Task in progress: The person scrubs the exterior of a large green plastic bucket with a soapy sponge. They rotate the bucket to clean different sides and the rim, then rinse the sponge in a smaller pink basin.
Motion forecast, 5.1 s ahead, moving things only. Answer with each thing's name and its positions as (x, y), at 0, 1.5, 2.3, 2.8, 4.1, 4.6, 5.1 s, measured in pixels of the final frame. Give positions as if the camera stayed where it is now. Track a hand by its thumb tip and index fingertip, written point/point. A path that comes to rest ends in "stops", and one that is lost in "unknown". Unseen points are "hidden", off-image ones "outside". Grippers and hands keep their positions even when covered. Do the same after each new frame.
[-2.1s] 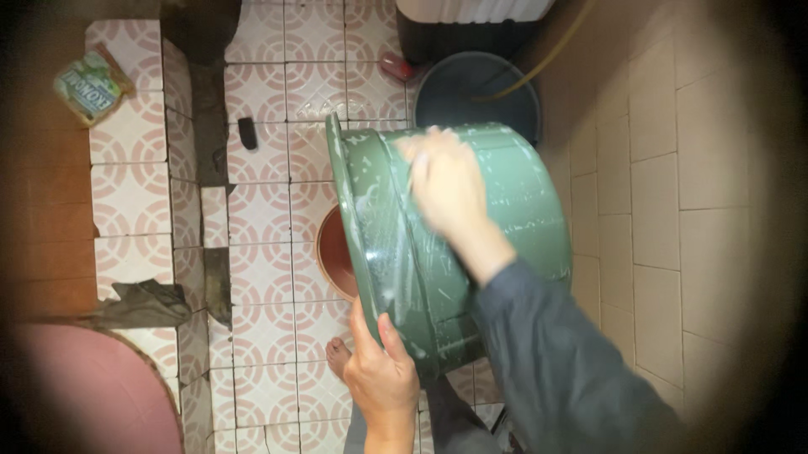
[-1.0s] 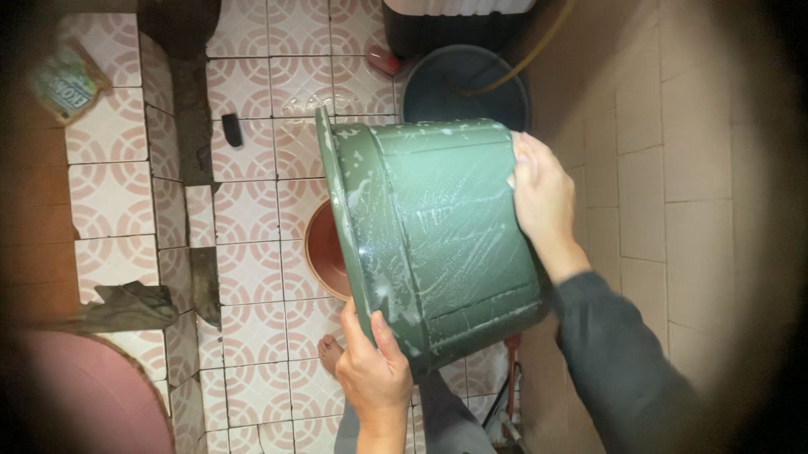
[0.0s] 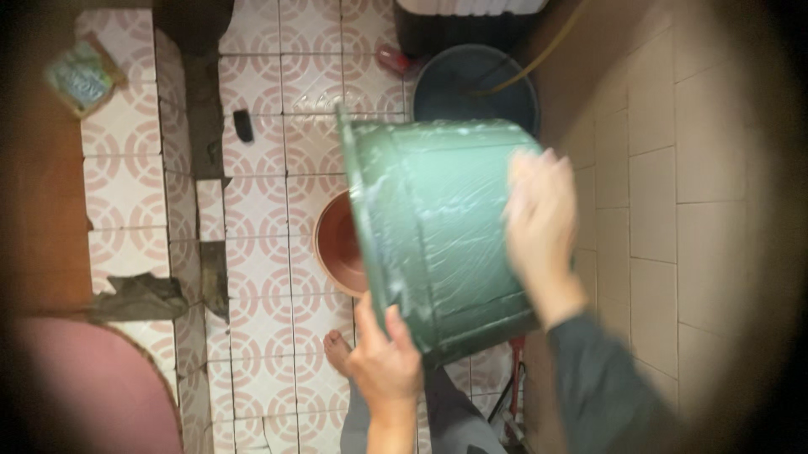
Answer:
large green plastic bucket: (446, 233) (458, 247) (445, 247) (440, 246) (438, 229) (439, 229) (470, 246)
small soapy orange sponge: (520, 166) (369, 162) (376, 208) (346, 178) (382, 170) (385, 223) (507, 171)
left hand: (390, 309)/(370, 288) (391, 339)/(370, 318) (373, 356)/(358, 341) (377, 358)/(363, 342) (383, 363)/(365, 343) (386, 363)/(364, 339) (406, 358)/(390, 345)
right hand: (524, 183)/(523, 156) (365, 170)/(357, 162) (387, 269)/(385, 216) (344, 219)/(336, 174) (384, 217)/(385, 162) (390, 284)/(396, 222) (498, 192)/(495, 156)

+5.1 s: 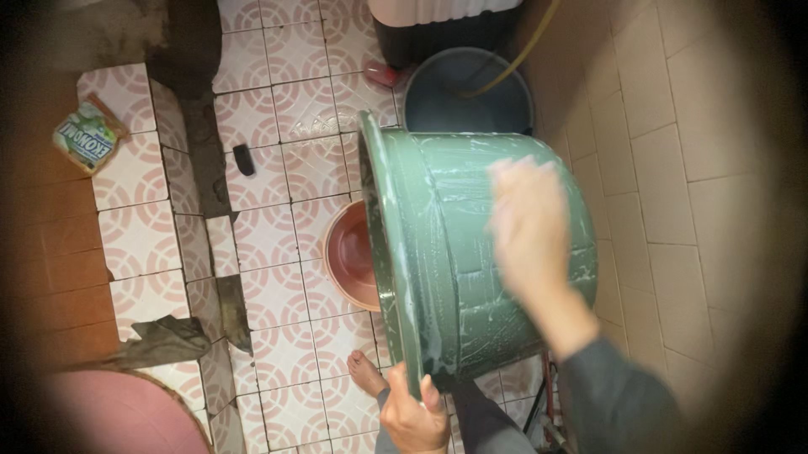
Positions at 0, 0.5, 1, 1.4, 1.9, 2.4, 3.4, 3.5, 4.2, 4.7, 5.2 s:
large green plastic bucket: (477, 252) (441, 248) (447, 264) (434, 254) (426, 251) (421, 262) (429, 263) stops
small soapy orange sponge: (501, 177) (410, 219) (416, 249) (380, 203) (390, 272) (387, 275) (380, 212) (384, 261) (441, 246) (415, 309) (445, 310)
left hand: (424, 374)/(407, 361) (394, 383)/(359, 354) (348, 176)/(319, 193) (312, 183)/(309, 205) (296, 182)/(294, 203) (293, 189)/(291, 209) (297, 180)/(296, 201) (295, 182)/(294, 202) (295, 177)/(293, 194) stops
right hand: (495, 198)/(487, 162) (414, 258)/(407, 205) (411, 266)/(405, 214) (383, 238)/(373, 192) (404, 304)/(386, 258) (395, 305)/(379, 264) (391, 247)/(374, 204) (404, 287)/(384, 245) (449, 273)/(432, 235) (430, 335)/(406, 297) (450, 339)/(436, 297)

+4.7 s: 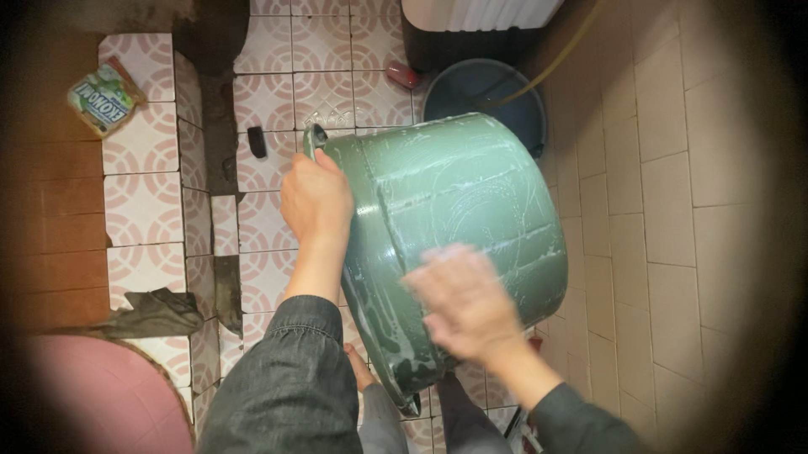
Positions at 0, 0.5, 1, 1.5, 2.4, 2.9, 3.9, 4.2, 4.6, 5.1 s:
large green plastic bucket: (438, 247) (434, 244) (432, 246) (433, 239) (447, 249) (455, 240) (443, 214) (450, 212) (453, 208) (461, 225)
small soapy orange sponge: (422, 281) (448, 287) (434, 287) (434, 240) (431, 224) (429, 214) (398, 204) (357, 173) (388, 222) (357, 193)
left hand: (320, 149)/(314, 169) (317, 150)/(310, 169) (316, 151)/(306, 169) (317, 145)/(309, 163) (336, 151)/(329, 174) (349, 159)/(338, 181) (418, 306)/(395, 300) (420, 311)/(400, 302) (425, 310)/(405, 303) (359, 207)/(354, 222)
right hand: (433, 309)/(414, 268) (450, 316)/(442, 273) (442, 310)/(434, 266) (432, 276)/(431, 226) (462, 166)/(463, 132) (426, 228)/(421, 174) (414, 243)/(390, 199) (374, 203)/(350, 178) (410, 253)/(380, 219) (376, 221)/(357, 190)

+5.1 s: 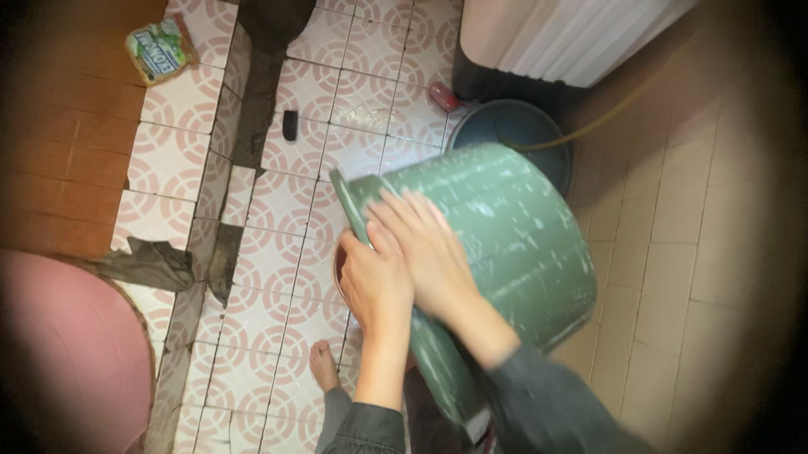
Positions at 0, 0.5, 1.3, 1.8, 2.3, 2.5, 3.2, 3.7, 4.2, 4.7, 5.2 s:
large green plastic bucket: (467, 267) (446, 257) (450, 255) (446, 262) (451, 262) (469, 257) (464, 259) (469, 262) (469, 260) (476, 258) (471, 243)
small soapy orange sponge: (377, 212) (518, 178) (489, 173) (446, 177) (409, 181) (395, 182) (377, 203) (370, 203) (362, 202) (419, 211) (507, 230)
left hand: (376, 225)/(365, 236) (339, 193)/(328, 215) (325, 189)/(330, 213) (326, 184)/(337, 209) (328, 181)/(336, 205) (332, 176)/(340, 203) (324, 182)/(331, 210) (326, 186)/(334, 213) (325, 186)/(333, 212) (337, 173)/(338, 198) (347, 190)/(340, 203)
right hand: (388, 243)/(378, 208) (512, 213)/(509, 177) (487, 190)/(475, 159) (479, 161)/(476, 133) (482, 139)/(482, 131) (398, 196)/(388, 177) (407, 230)/(388, 201) (375, 230)/(357, 200) (373, 225)/(365, 201) (431, 252)/(419, 215) (505, 269)/(505, 224)

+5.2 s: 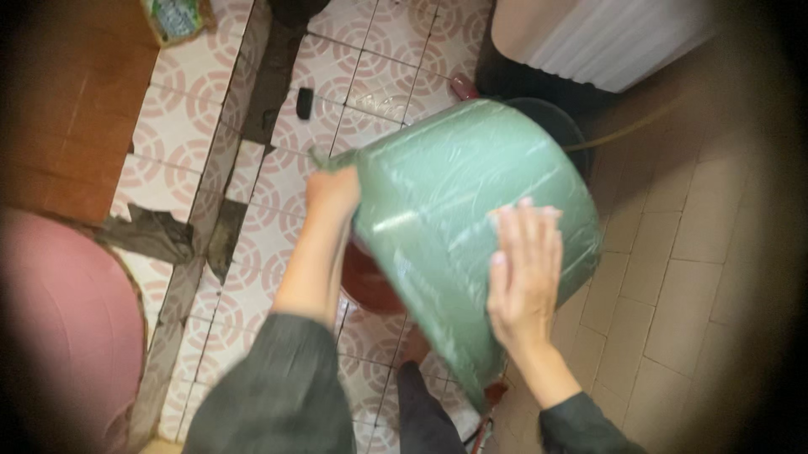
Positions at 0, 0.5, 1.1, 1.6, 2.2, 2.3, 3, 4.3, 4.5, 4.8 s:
large green plastic bucket: (470, 233) (441, 226) (455, 248) (459, 253) (468, 259) (467, 259) (467, 262) (472, 249) (469, 248) (459, 252)
small soapy orange sponge: (508, 219) (507, 226) (514, 182) (525, 178) (457, 165) (416, 180) (414, 244) (424, 228) (424, 234) (405, 212)
left hand: (350, 173)/(342, 186) (368, 264)/(330, 237) (433, 332)/(403, 315) (445, 346)/(434, 333) (438, 351)/(422, 331) (437, 349)/(423, 332) (438, 363)/(418, 336) (431, 292)/(401, 272) (437, 296)/(405, 273) (442, 301)/(404, 271)
right hand: (503, 258)/(507, 213) (499, 261)/(499, 214) (505, 207)/(507, 171) (520, 181)/(526, 152) (462, 179)/(455, 164) (426, 204)/(414, 181) (423, 277)/(405, 236) (433, 255)/(427, 231) (442, 252)/(429, 226) (429, 227)/(409, 211)

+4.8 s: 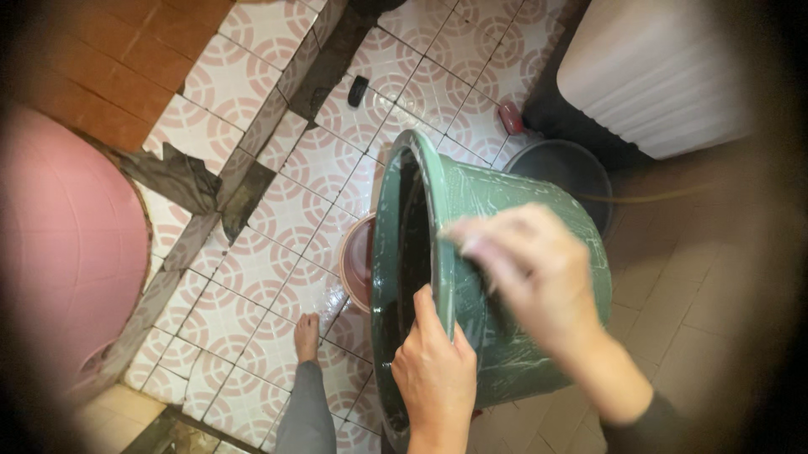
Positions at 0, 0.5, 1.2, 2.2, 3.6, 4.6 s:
large green plastic bucket: (486, 284) (485, 282) (488, 279) (491, 283) (489, 283) (476, 254)
small soapy orange sponge: (458, 235) (435, 265) (433, 171) (429, 156) (448, 269) (435, 218)
left hand: (456, 327)/(426, 287) (464, 332)/(433, 290) (464, 332)/(432, 292) (466, 326)/(439, 295) (454, 328)/(434, 293) (445, 355)/(421, 336)
right hand: (477, 255)/(464, 235) (444, 261)/(427, 249) (447, 174)/(433, 177) (423, 146)/(427, 152) (459, 297)/(454, 283) (439, 230)/(440, 223)

